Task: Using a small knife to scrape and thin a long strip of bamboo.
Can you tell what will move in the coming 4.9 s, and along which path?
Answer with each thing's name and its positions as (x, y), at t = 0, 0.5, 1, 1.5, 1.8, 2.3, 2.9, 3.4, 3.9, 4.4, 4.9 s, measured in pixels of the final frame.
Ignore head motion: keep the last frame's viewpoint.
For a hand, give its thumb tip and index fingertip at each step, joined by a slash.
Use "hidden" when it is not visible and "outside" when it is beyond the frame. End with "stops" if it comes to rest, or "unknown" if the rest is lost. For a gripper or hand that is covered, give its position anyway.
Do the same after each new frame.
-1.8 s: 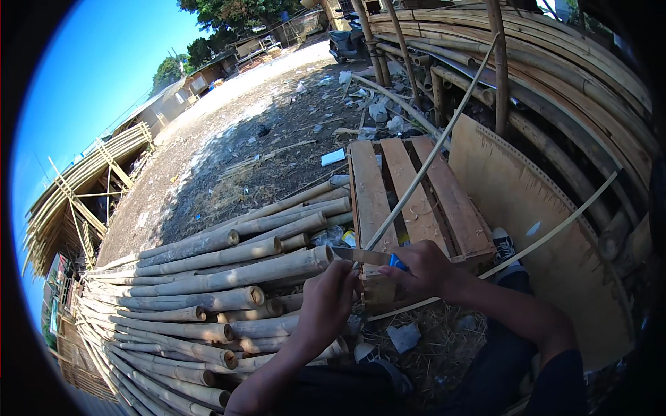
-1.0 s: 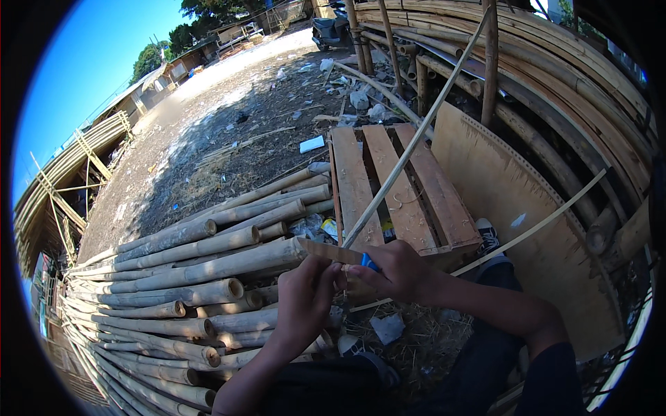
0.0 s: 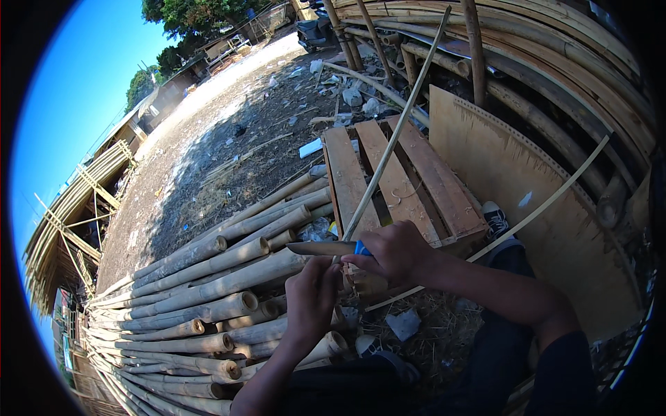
small knife with blue handle: (336, 249) (351, 219) (359, 187) (356, 231) (376, 193) (341, 230) (373, 191) (355, 209) (325, 254) (327, 254) (369, 203)
long thin bamboo strip: (393, 140) (385, 144) (369, 159) (382, 150) (377, 167) (367, 165) (376, 176) (366, 177) (366, 163) (371, 172) (376, 184)
left hand: (333, 267)/(335, 268) (333, 255)/(336, 257) (328, 265)/(327, 267) (328, 264)/(335, 269) (329, 265)/(335, 271) (326, 266)/(323, 269) (330, 269)/(327, 271) (331, 264)/(333, 268) (321, 266)/(319, 266) (326, 267)/(326, 270) (329, 272)/(330, 276)
right hand: (345, 264)/(370, 248) (352, 235)/(378, 227) (377, 188)/(399, 202) (362, 237)/(387, 245) (373, 215)/(398, 215) (345, 241)/(374, 249) (375, 206)/(397, 230) (361, 215)/(387, 225) (331, 259)/(361, 269) (333, 261)/(363, 274) (369, 206)/(395, 225)

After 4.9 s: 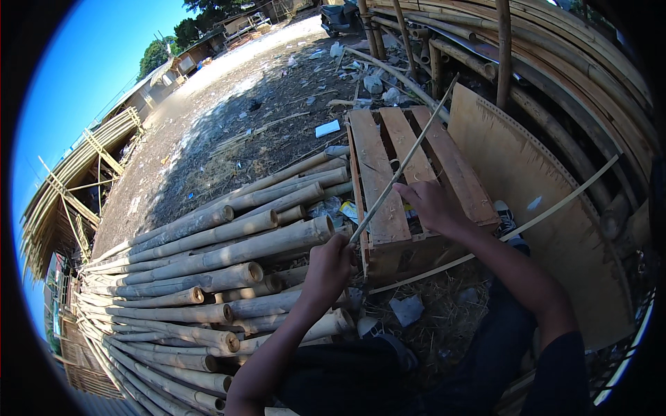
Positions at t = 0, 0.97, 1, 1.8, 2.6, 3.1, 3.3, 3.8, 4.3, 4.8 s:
small knife with blue handle: (393, 181) (365, 199) (373, 185) (378, 179) (349, 219) (348, 225) (343, 231) (348, 218) (400, 178) (390, 197)
long thin bamboo strip: (405, 162) (387, 157) (385, 161) (393, 167) (394, 154) (411, 155) (407, 152) (398, 137) (404, 165) (406, 154)
right hand: (395, 184)/(416, 206) (368, 214)/(394, 217) (374, 202)/(399, 209) (379, 189)/(404, 207) (355, 229)/(383, 237) (354, 235)/(377, 250) (350, 239)/(372, 253) (353, 229)/(379, 230) (402, 183)/(420, 205) (392, 207)/(413, 223)

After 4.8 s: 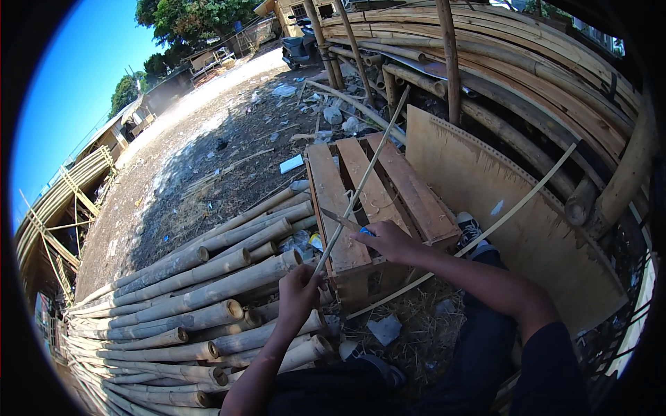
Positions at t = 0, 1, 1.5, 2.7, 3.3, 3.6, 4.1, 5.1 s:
small knife with blue handle: (351, 225) (326, 253) (355, 221) (346, 218) (411, 175) (370, 198) (357, 210) (323, 265)
long thin bamboo strip: (362, 183) (368, 179) (367, 180) (358, 171) (371, 186) (371, 180) (378, 174) (367, 177)
left hand: (322, 272)/(321, 280) (320, 270)/(323, 280) (318, 272)/(321, 280) (317, 267)/(318, 275) (322, 274)/(325, 282) (324, 271)/(326, 276) (334, 270)/(338, 281) (324, 269)/(327, 282)
right hand: (353, 234)/(377, 247) (333, 263)/(356, 262) (356, 233)/(379, 242) (350, 229)/(372, 235) (412, 176)/(422, 192) (372, 206)/(389, 223) (347, 235)/(358, 241) (335, 268)/(354, 262)

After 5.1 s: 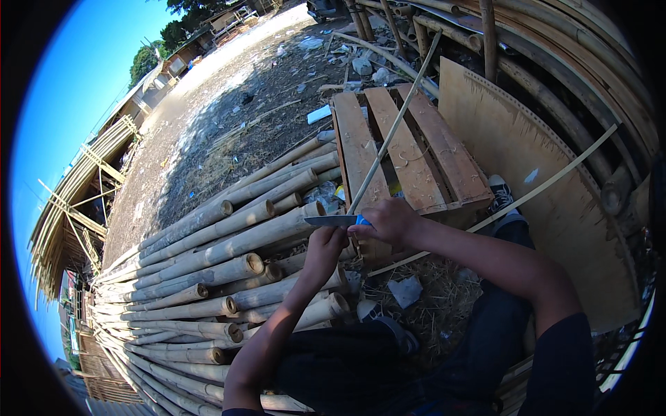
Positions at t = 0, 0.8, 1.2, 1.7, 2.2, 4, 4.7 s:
small knife with blue handle: (342, 220) (340, 188) (326, 211) (323, 214) (353, 179) (334, 216) (385, 164)
long thin bamboo strip: (393, 129) (369, 138) (370, 126) (363, 116) (370, 134) (372, 132) (396, 143)
left hand: (343, 226)/(346, 239) (332, 225)/(332, 231) (331, 222)/(331, 226) (330, 220)/(332, 224) (329, 226)/(329, 227) (341, 225)/(340, 230) (350, 227)/(351, 234)
right hand: (355, 225)/(376, 219) (345, 199)/(365, 211) (334, 223)/(354, 236) (331, 223)/(356, 227) (358, 185)/(382, 200) (340, 226)/(365, 220) (392, 173)/(412, 188)

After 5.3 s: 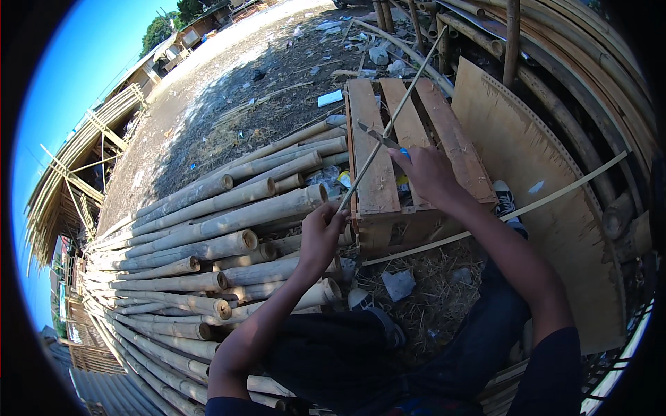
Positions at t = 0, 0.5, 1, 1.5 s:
small knife with blue handle: (387, 141) (350, 202) (371, 186) (395, 151)
long thin bamboo strip: (391, 123) (409, 125) (411, 143) (403, 137)
left hand: (344, 211)/(345, 216) (347, 210)/(354, 220) (350, 216)/(354, 229) (349, 208)/(348, 223)
right hand: (379, 171)/(404, 184) (357, 213)/(378, 224) (376, 194)/(393, 212) (402, 160)/(423, 172)

